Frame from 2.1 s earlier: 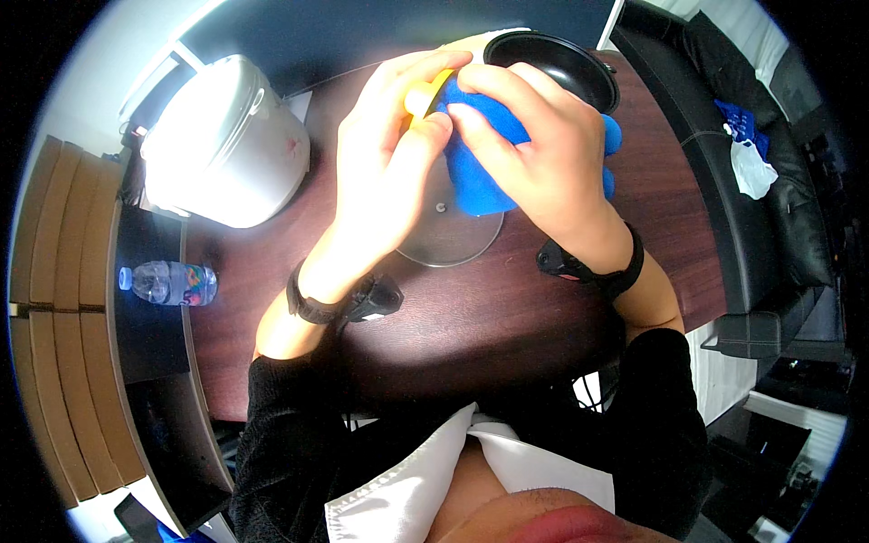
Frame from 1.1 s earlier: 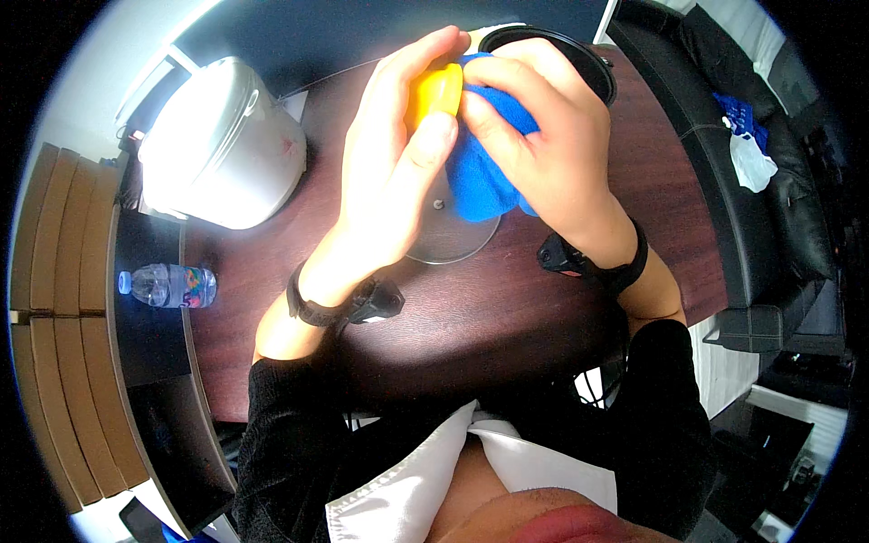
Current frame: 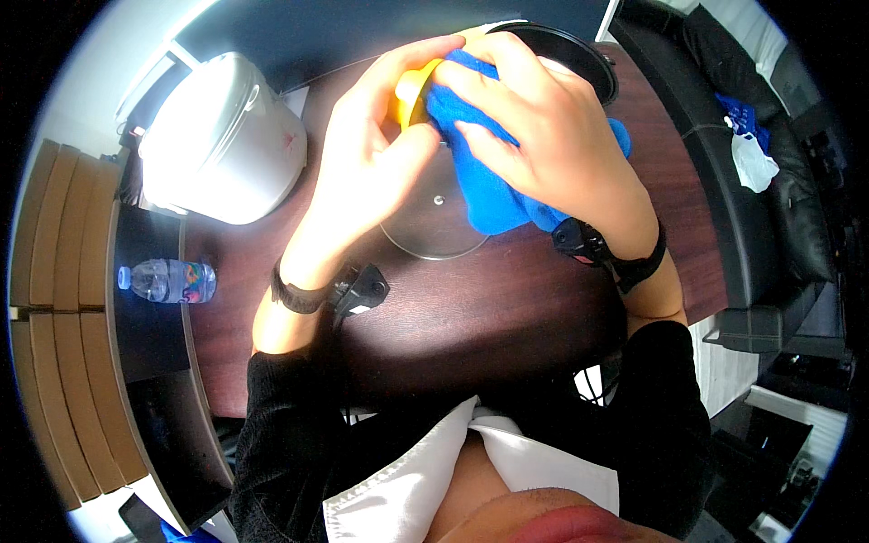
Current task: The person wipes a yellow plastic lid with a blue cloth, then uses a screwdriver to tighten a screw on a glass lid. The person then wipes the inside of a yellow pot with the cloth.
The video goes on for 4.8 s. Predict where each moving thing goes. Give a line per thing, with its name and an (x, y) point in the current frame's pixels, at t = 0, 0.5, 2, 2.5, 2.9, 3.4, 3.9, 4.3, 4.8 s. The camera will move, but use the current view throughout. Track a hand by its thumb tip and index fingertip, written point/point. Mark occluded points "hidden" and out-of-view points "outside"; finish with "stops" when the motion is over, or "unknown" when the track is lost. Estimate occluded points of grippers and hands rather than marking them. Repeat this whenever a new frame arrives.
yellow plastic lid knob: (414, 92) (414, 87) (428, 92) (418, 83) (370, 88) (406, 126) (425, 152) (427, 68) (434, 76)
blue cloth: (486, 156) (489, 159) (478, 195) (485, 189) (480, 169) (470, 175) (477, 198) (468, 170) (452, 182)
left hand: (425, 125)/(454, 45) (422, 122)/(449, 42) (427, 101)/(436, 88) (428, 95)/(433, 77) (327, 47)/(376, 63) (416, 77)/(430, 95) (439, 124)/(433, 114) (427, 101)/(430, 40) (443, 104)/(436, 42)
right hand: (460, 122)/(446, 75) (462, 108)/(447, 65) (437, 128)/(428, 72) (443, 118)/(443, 65) (456, 107)/(455, 62) (444, 136)/(440, 97) (448, 142)/(442, 95) (461, 85)/(456, 49) (453, 88)/(456, 57)

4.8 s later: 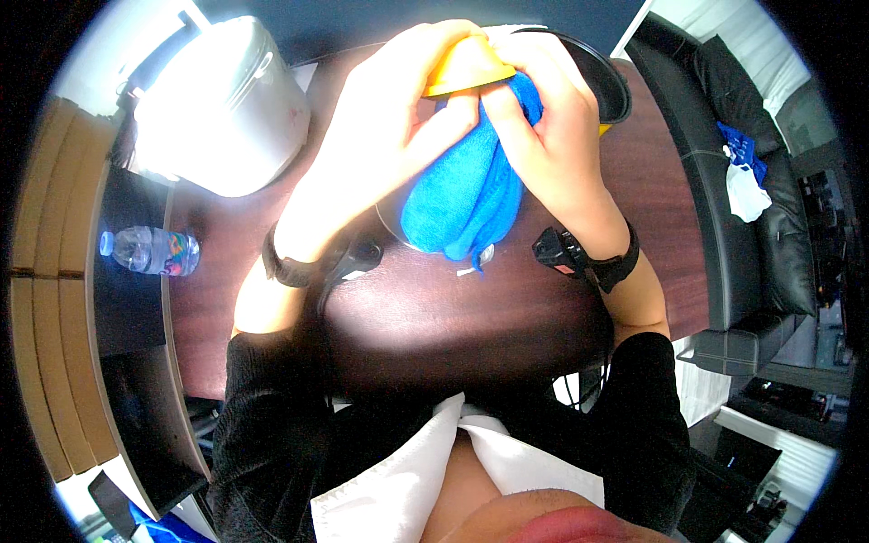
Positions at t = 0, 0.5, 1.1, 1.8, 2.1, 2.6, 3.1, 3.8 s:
yellow plastic lid knob: (467, 68) (467, 49) (458, 53) (451, 54) (461, 64) (467, 62) (459, 71) (426, 54)
blue cloth: (468, 176) (477, 178) (460, 189) (470, 188) (480, 197) (482, 190) (481, 200) (470, 175)
left hand: (471, 97)/(475, 34) (450, 85)/(466, 22) (474, 91)/(489, 37) (466, 80)/(472, 36) (461, 96)/(477, 32) (473, 99)/(483, 34) (463, 111)/(476, 39) (430, 75)/(446, 31)
right hand: (483, 83)/(492, 53) (491, 78)/(492, 46) (484, 82)/(460, 59) (492, 73)/(466, 50) (487, 84)/(465, 60) (490, 76)/(472, 58) (480, 85)/(485, 85) (457, 126)/(469, 62)

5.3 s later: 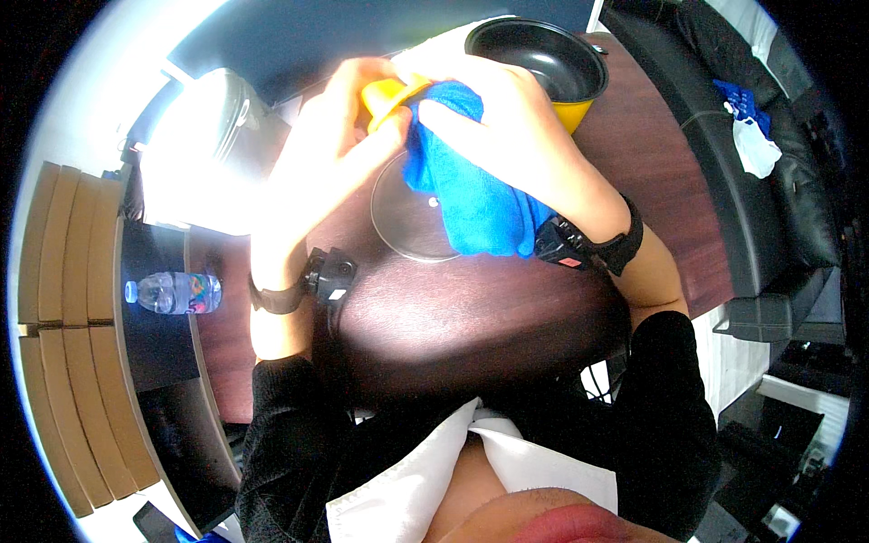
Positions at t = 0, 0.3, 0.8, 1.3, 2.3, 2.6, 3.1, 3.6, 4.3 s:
yellow plastic lid knob: (390, 99) (400, 92) (391, 98) (387, 105) (373, 89) (393, 79) (349, 59) (385, 65) (386, 96)
blue cloth: (468, 179) (470, 182) (463, 196) (461, 196) (439, 191) (462, 169) (458, 132) (444, 163) (442, 169)
left hand: (406, 118)/(396, 85) (417, 113)/(400, 77) (417, 113)/(391, 84) (414, 126)/(389, 94) (393, 97)/(388, 68) (388, 104)/(395, 64) (301, 52)/(360, 41) (389, 70)/(393, 81) (366, 69)/(385, 77)
right hand: (425, 106)/(426, 79) (429, 103)/(436, 80) (419, 115)/(436, 96) (421, 123)/(431, 103) (414, 146)/(412, 61) (427, 126)/(440, 47) (452, 95)/(440, 28) (418, 121)/(411, 66) (422, 123)/(406, 91)

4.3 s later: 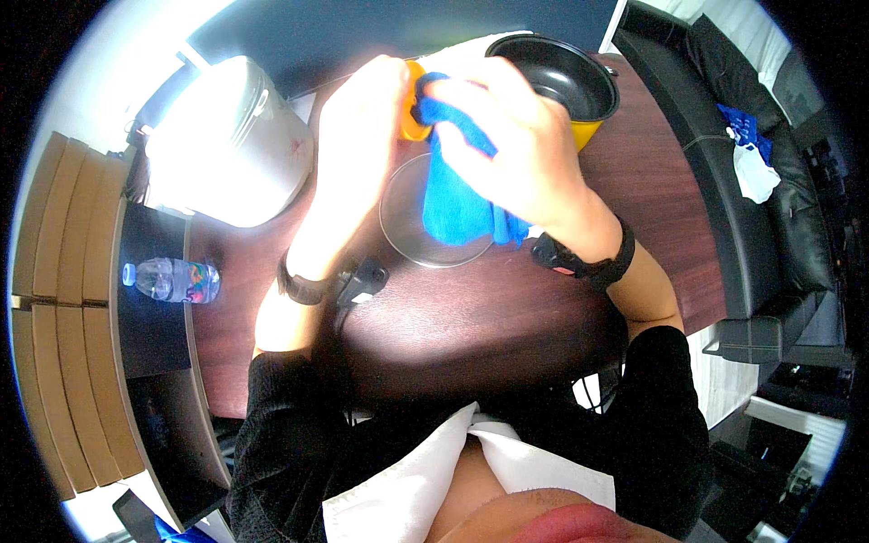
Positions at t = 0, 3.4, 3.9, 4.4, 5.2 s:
yellow plastic lid knob: (413, 100) hidden hidden (551, 270) (401, 94)
blue cloth: (462, 176) hidden hidden hidden (452, 158)
left hand: (398, 71)/(412, 82) (558, 394)/(569, 394) (570, 403)/(578, 399) (545, 283)/(569, 270) (368, 70)/(405, 51)

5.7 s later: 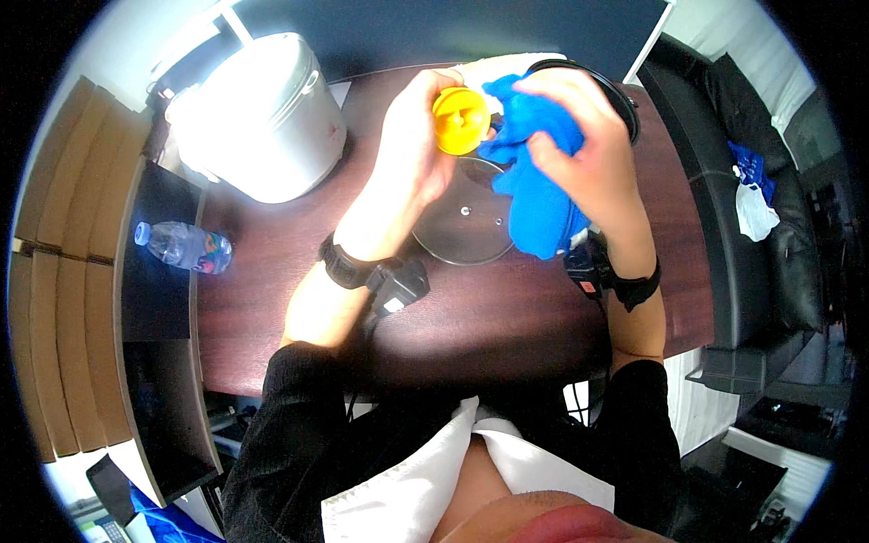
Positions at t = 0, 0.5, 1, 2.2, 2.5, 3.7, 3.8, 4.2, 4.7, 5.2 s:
yellow plastic lid knob: (460, 121) (496, 156) (472, 136) (463, 108) (476, 109) (481, 120) (488, 122) (496, 119) (469, 117) (452, 107)
blue cloth: (536, 163) (551, 126) (520, 133) (516, 164) (512, 162) (516, 172) (518, 178) (522, 176) (502, 167) (497, 173)
left hand: (447, 76)/(466, 80) (525, 102)/(523, 84) (496, 90)/(506, 73) (430, 66)/(449, 55) (475, 74)/(483, 68) (458, 74)/(477, 76) (471, 77)/(475, 79) (499, 87)/(490, 105) (453, 72)/(465, 100) (436, 64)/(454, 93)
right hand: (535, 136)/(524, 88) (545, 116)/(571, 55) (536, 108)/(544, 53) (505, 127)/(528, 80) (503, 126)/(526, 78) (495, 127)/(525, 75) (496, 128)/(522, 83) (502, 136)/(525, 95) (484, 173)/(481, 110) (484, 175)/(475, 126)

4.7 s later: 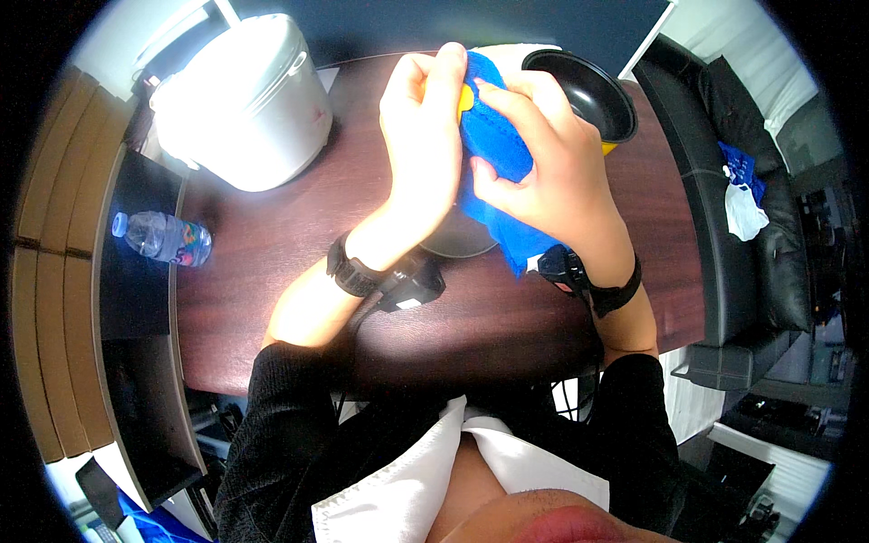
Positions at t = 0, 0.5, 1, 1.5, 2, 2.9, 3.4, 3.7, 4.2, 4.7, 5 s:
yellow plastic lid knob: (466, 98) (447, 88) (504, 137) (456, 106) hidden hidden hidden hidden (467, 119) (433, 82) (392, 70)
blue cloth: (500, 152) (494, 159) (535, 154) (501, 148) (504, 146) (497, 167) (504, 172) (508, 167) (496, 175) (480, 197) (478, 191)
left hand: (451, 49)/(462, 81) (432, 42)/(450, 74) (499, 70)/(507, 93) (434, 58)/(460, 74) (488, 62)/(490, 69) (445, 49)/(472, 52) (475, 65)/(488, 63) (446, 53)/(489, 66) (423, 58)/(475, 67) (344, 54)/(434, 56) (287, 20)/(395, 6)
right hand: (479, 159)/(479, 90) (479, 160)/(472, 107) (520, 121)/(516, 71) (484, 160)/(481, 94) (481, 145)/(491, 92) (479, 116)/(530, 57) (487, 123)/(514, 62) (497, 99)/(534, 58) (485, 118)/(502, 83) (460, 154)/(467, 122) (473, 131)/(482, 98)

